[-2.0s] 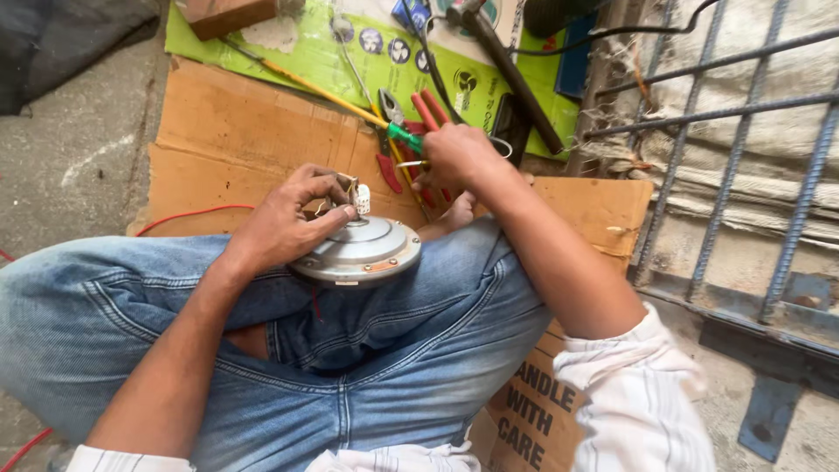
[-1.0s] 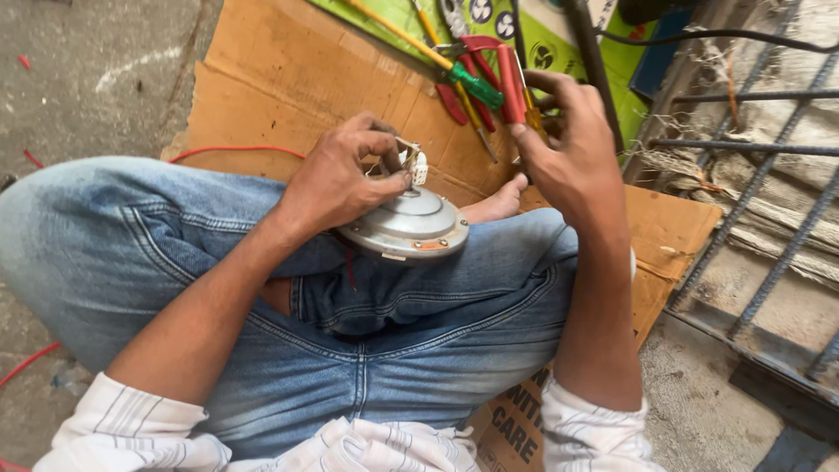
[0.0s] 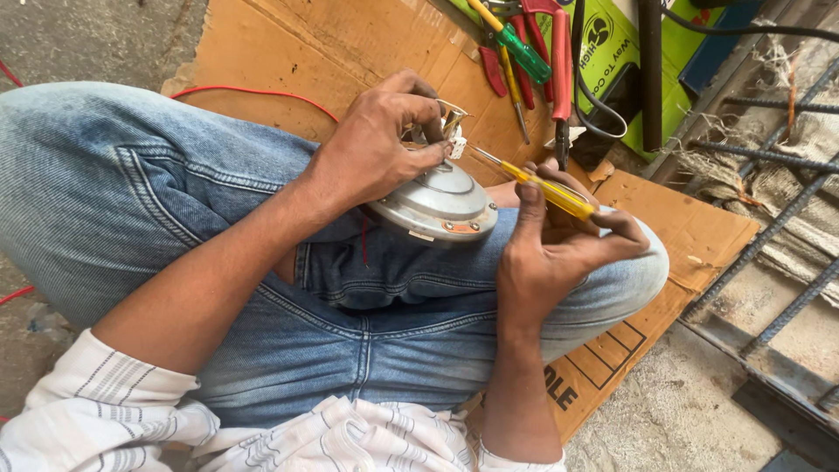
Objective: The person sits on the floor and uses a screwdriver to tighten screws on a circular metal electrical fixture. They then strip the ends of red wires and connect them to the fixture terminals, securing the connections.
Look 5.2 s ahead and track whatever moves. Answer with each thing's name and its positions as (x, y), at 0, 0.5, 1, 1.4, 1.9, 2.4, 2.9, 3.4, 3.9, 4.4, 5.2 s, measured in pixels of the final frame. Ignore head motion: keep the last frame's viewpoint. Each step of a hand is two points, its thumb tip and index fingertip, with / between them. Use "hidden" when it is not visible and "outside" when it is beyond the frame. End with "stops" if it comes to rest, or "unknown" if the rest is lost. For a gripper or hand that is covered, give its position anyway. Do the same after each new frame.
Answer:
round silver metal fixture with white terminal block: (434, 199) (453, 200) (453, 202) (452, 200) (449, 199) (444, 198) (443, 199) (444, 197) (439, 198) stops
small yellow tester screwdriver: (540, 185) (541, 186) (538, 178) (542, 181) (537, 173) (536, 172) (533, 178) (534, 172) (537, 178) (534, 175) (529, 167)
left hand: (446, 150)/(430, 141) (461, 151)/(447, 146) (465, 151)/(449, 145) (465, 150)/(450, 144) (461, 151)/(446, 144) (456, 150)/(443, 144) (455, 151)/(443, 145) (461, 148)/(446, 142) (454, 147)/(441, 141) stops
right hand: (530, 183)/(591, 212) (531, 190)/(589, 217) (550, 195)/(591, 209) (551, 202)/(591, 212) (561, 197)/(591, 201) (550, 198)/(583, 200) (544, 196)/(577, 208) (547, 194)/(584, 197) (525, 170)/(595, 192) (520, 163)/(587, 191) (505, 160)/(574, 181)

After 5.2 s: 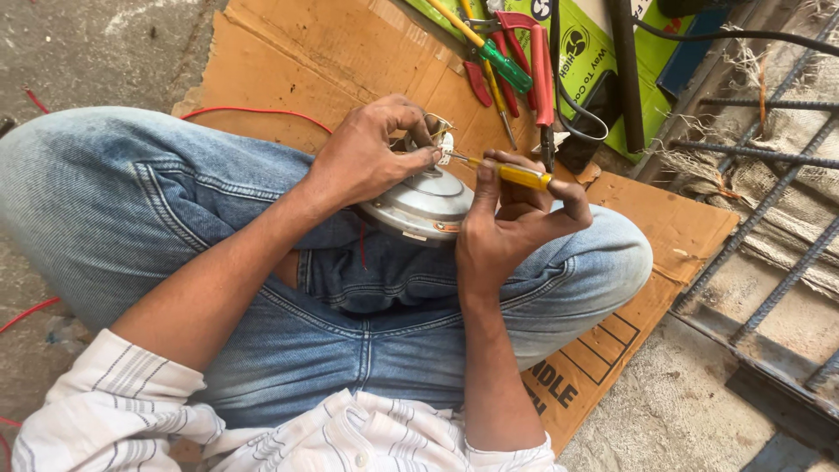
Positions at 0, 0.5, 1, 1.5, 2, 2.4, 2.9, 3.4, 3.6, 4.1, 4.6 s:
small yellow tester screwdriver: (503, 170) (504, 180) (504, 178) (498, 176) (494, 181) (497, 180) (494, 182) (515, 188) (553, 196) (471, 174) (467, 175)
left hand: (436, 155)/(423, 150) (435, 155)/(421, 151) (437, 155)/(422, 151) (435, 156)/(422, 152) (435, 154)/(422, 152) (434, 156)/(420, 154) (431, 155)/(419, 149) (424, 154)/(407, 143) (420, 140)/(409, 107) (424, 169)/(429, 155) (417, 179)/(419, 158)
right hand: (482, 165)/(543, 181) (482, 172)/(542, 200) (483, 171)/(548, 191) (477, 174)/(537, 193) (469, 183)/(517, 207) (470, 173)/(527, 197) (468, 170)/(525, 197) (495, 180)/(557, 200) (518, 184)/(570, 170) (439, 174)/(467, 139) (432, 178)/(463, 151)

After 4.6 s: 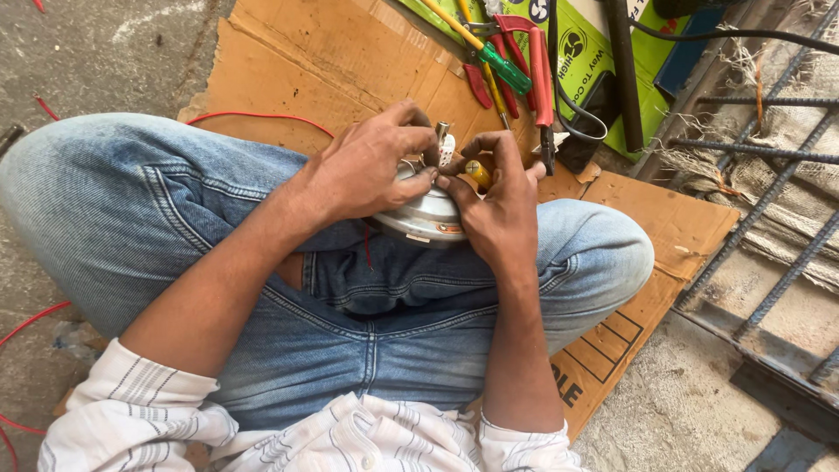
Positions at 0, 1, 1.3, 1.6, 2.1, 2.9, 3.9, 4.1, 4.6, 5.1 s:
small yellow tester screwdriver: (476, 173) (585, 163) (558, 174) (508, 193) (506, 192) (490, 184) (491, 183) (489, 184) (488, 181) (489, 192)
left hand: (426, 178)/(427, 157) (430, 161)/(418, 147) (432, 158)/(420, 148) (435, 158)/(420, 146) (436, 160)/(422, 147) (434, 156)/(420, 145) stops
right hand: (441, 177)/(472, 149) (547, 162)/(641, 134) (554, 174)/(610, 173) (494, 189)/(539, 217) (490, 181)/(541, 212) (489, 196)/(529, 207) (500, 199)/(530, 210) (492, 195)/(521, 214) (467, 178)/(524, 196) (475, 189)/(514, 218)

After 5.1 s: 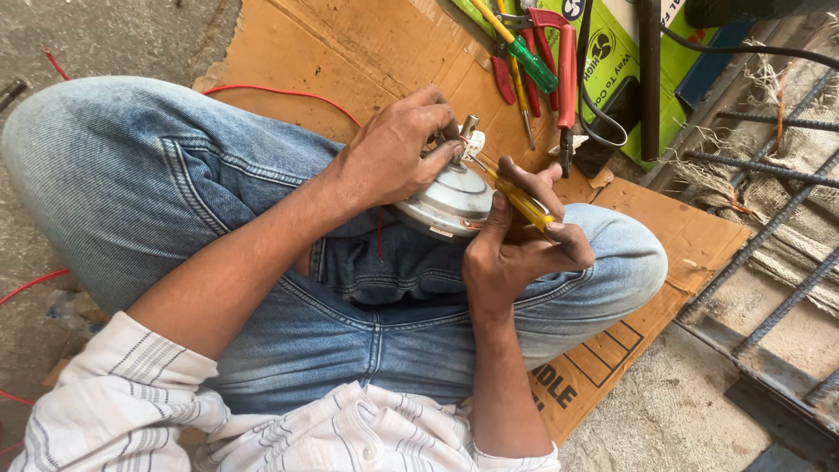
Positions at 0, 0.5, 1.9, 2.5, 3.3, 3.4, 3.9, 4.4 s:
small yellow tester screwdriver: (514, 194) (512, 196) (512, 180) (512, 183) (556, 189) (581, 201) (491, 172) (500, 170)
left hand: (458, 146)/(448, 137) (463, 149)/(455, 137) (460, 149)/(452, 140) (460, 148)/(453, 139) (459, 140)/(453, 132) (451, 119)/(451, 114) (441, 171)/(450, 145) (456, 168)/(465, 142)
right hand: (497, 189)/(538, 223) (503, 193)/(531, 229) (490, 175)/(543, 196) (489, 176)/(541, 207) (545, 179)/(601, 206) (549, 188)/(604, 193) (445, 175)/(487, 137) (470, 168)/(508, 151)

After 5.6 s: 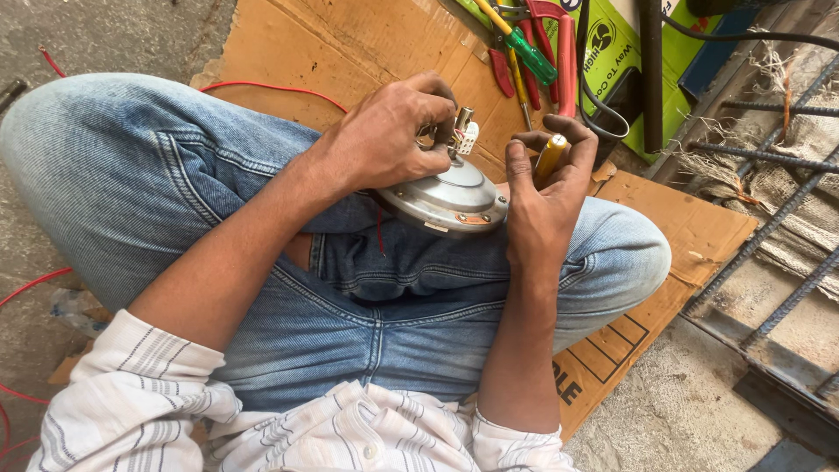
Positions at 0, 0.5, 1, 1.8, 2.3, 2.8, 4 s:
small yellow tester screwdriver: (548, 161) (554, 164) (553, 164) (524, 189) (514, 187) (507, 183) (511, 176)
left hand: (440, 154)/(440, 134) (442, 155)/(447, 129) (441, 155)/(445, 130) (445, 154)/(451, 123) stops
right hand: (512, 145)/(549, 121) (514, 148)/(555, 122) (513, 152)/(554, 125) (511, 184)/(561, 213) (501, 179)/(551, 212) (497, 192)/(549, 216) (535, 196)/(555, 202)

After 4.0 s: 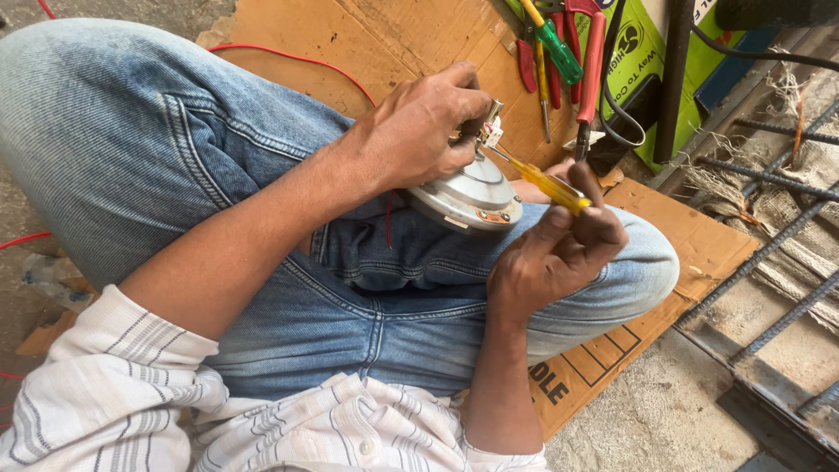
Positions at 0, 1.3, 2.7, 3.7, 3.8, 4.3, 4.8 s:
small yellow tester screwdriver: (540, 180) (549, 179) (539, 193) (539, 185) (539, 185) (538, 184) (569, 247)
left hand: (474, 140)/(480, 114) (478, 142)/(475, 124) (479, 141)/(471, 129) (478, 143)/(472, 128) (476, 143)/(470, 131) (475, 143)/(468, 128) (486, 164)/(462, 99)
right hand: (564, 204)/(583, 211) (546, 176)/(594, 206) (519, 176)/(575, 223) (516, 174)/(575, 211) (514, 179)/(568, 208) (512, 179)/(565, 211) (571, 247)/(610, 234)

